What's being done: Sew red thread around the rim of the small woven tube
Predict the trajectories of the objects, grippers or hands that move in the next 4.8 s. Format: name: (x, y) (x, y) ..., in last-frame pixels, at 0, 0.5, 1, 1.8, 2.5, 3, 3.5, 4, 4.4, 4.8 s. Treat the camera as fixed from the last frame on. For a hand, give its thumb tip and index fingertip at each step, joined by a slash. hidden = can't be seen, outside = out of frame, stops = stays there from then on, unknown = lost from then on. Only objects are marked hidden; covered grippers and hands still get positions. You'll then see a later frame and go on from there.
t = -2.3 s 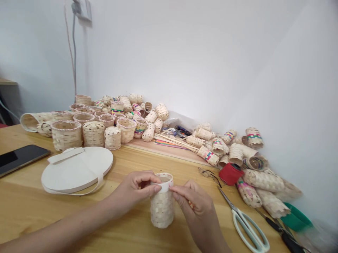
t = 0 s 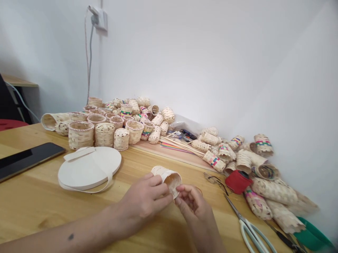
small woven bamboo tube with white rim: (167, 181) (173, 189) (165, 226) (153, 234) (152, 222) (149, 223) (153, 226) (151, 227) (158, 215) (160, 213)
red thread with needle: (192, 195) (190, 205) (189, 221) (174, 236) (183, 205) (169, 221) (199, 196) (200, 189) (184, 190) (200, 187)
left hand: (170, 202)/(170, 200) (174, 205)/(170, 211) (177, 231)/(171, 238) (171, 223)/(165, 228) (164, 209)/(159, 214) (164, 212)/(161, 214) (165, 212)/(163, 217) (167, 214)/(167, 218) (172, 207)/(170, 211) (168, 197)/(172, 195)
right hand: (177, 195)/(176, 190) (177, 199)/(174, 206) (214, 182)/(212, 185) (177, 222)/(175, 228) (229, 171)/(226, 173) (168, 212)/(176, 218) (203, 175)/(200, 175) (170, 203)/(177, 213) (176, 192)/(172, 197) (169, 201)/(170, 211)

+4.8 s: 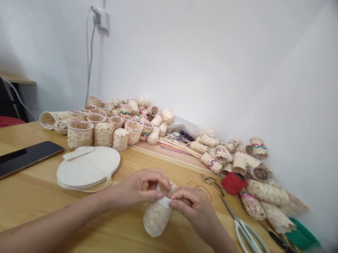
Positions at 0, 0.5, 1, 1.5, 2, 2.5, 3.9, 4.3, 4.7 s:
small woven bamboo tube with white rim: (159, 212) (161, 198) (161, 180) (161, 183) (162, 186) (163, 192) (160, 188) (161, 184) (146, 155)
red thread with needle: (197, 188) (195, 186) (182, 190) (176, 193) (174, 193) (175, 197) (176, 192) (203, 193) (166, 166)
left hand: (167, 197)/(170, 194) (164, 202)/(175, 182) (158, 185)/(170, 171) (161, 188)/(172, 176) (162, 191)/(173, 180) (164, 207)/(172, 179) (165, 193)/(170, 177) (166, 188)/(168, 173) (151, 158)/(146, 146)
right hand: (167, 201)/(168, 210) (170, 197)/(169, 206) (183, 192)/(175, 191) (180, 193)/(171, 195) (178, 195)/(167, 198) (178, 198)/(171, 207) (179, 191)/(174, 189) (167, 205)/(159, 209) (236, 175)/(234, 176)

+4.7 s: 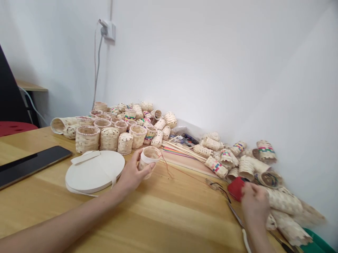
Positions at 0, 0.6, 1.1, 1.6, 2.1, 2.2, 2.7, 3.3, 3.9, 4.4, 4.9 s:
small woven bamboo tube with white rim: (149, 160) (164, 179) (160, 175) (160, 176) (162, 178) (164, 181) (165, 185) (169, 197) (164, 197) stops
red thread with needle: (170, 171) (175, 185) (184, 182) (178, 182) (179, 189) (184, 191) (202, 193) (205, 193) (179, 200) stops
left hand: (155, 163)/(149, 151) (165, 188)/(163, 167) (162, 183)/(159, 164) (162, 184)/(159, 166) (163, 189)/(161, 168) (164, 192)/(163, 170) (167, 200)/(163, 173) (168, 192)/(167, 197) (166, 184)/(167, 187) (167, 189)/(169, 194) (168, 191)/(171, 195)
right hand: (243, 181)/(240, 182) (172, 194)/(172, 198) (207, 181)/(205, 179) (185, 187)/(186, 198) (185, 189)/(182, 183) (177, 194)/(175, 187) (175, 196)/(175, 204) (178, 197)/(179, 208) (184, 192)/(178, 191) (179, 196)/(173, 195) (180, 197)/(174, 195)

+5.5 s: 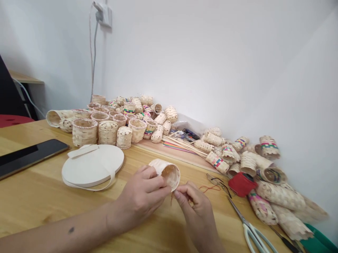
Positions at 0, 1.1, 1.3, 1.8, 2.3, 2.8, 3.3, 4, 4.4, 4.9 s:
small woven bamboo tube with white rim: (165, 174) (164, 171) (163, 171) (165, 174) (169, 183) (179, 207) (169, 217) (168, 220) stops
red thread with needle: (201, 189) (201, 189) (201, 189) (183, 191) (205, 189) (191, 205) (195, 207) (190, 200) (180, 224) (200, 193)
left hand: (168, 190)/(171, 195) (166, 183)/(169, 187) (166, 184)/(170, 187) (167, 187)/(168, 192) (171, 201)/(172, 204) (170, 215)/(174, 228) (176, 212)/(171, 220) (173, 211)/(169, 219) (175, 215)/(171, 222) (175, 213)/(169, 222)
right hand: (175, 191)/(173, 199) (176, 192)/(168, 187) (177, 192)/(168, 189) (175, 191)/(179, 193) (177, 194)/(172, 201) (209, 176)/(204, 180) (238, 171)/(234, 176) (213, 180)/(213, 184) (183, 199)/(177, 200) (210, 179)/(209, 187)

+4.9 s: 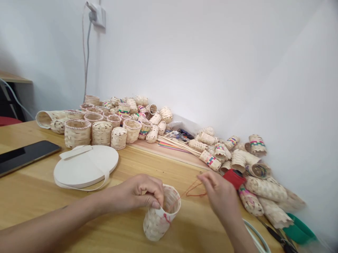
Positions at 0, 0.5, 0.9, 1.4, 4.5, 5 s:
small woven bamboo tube with white rim: (161, 214) (159, 227) (153, 217) (154, 216) (154, 215) (151, 215)
red thread with needle: (192, 189) (206, 195) (191, 177) (182, 179) (193, 205) (218, 226)
white-handled scissors: (252, 232) (252, 232) (252, 232) (252, 232) (254, 225) (256, 229)
left hand: (166, 206)/(161, 216) (165, 218)/(160, 230) (161, 202)/(156, 208) (161, 205)/(162, 209) (148, 210)/(144, 216) unknown
right hand: (201, 175)/(201, 183) (237, 172)/(234, 177) (228, 120)/(225, 131) (192, 141)/(190, 135) (247, 217)/(237, 210) unknown

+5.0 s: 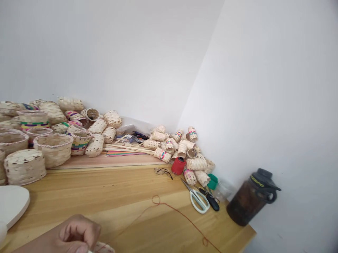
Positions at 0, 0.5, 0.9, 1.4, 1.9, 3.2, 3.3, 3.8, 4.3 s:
small woven bamboo tube with white rim: (90, 243) (79, 248) (77, 228) (92, 207) (88, 208) (96, 229) (95, 232) (75, 252) (77, 246)
red thread with needle: (153, 213) (178, 237) (132, 208) (141, 188) (133, 185) (132, 191) (132, 192) (125, 196) (126, 195)

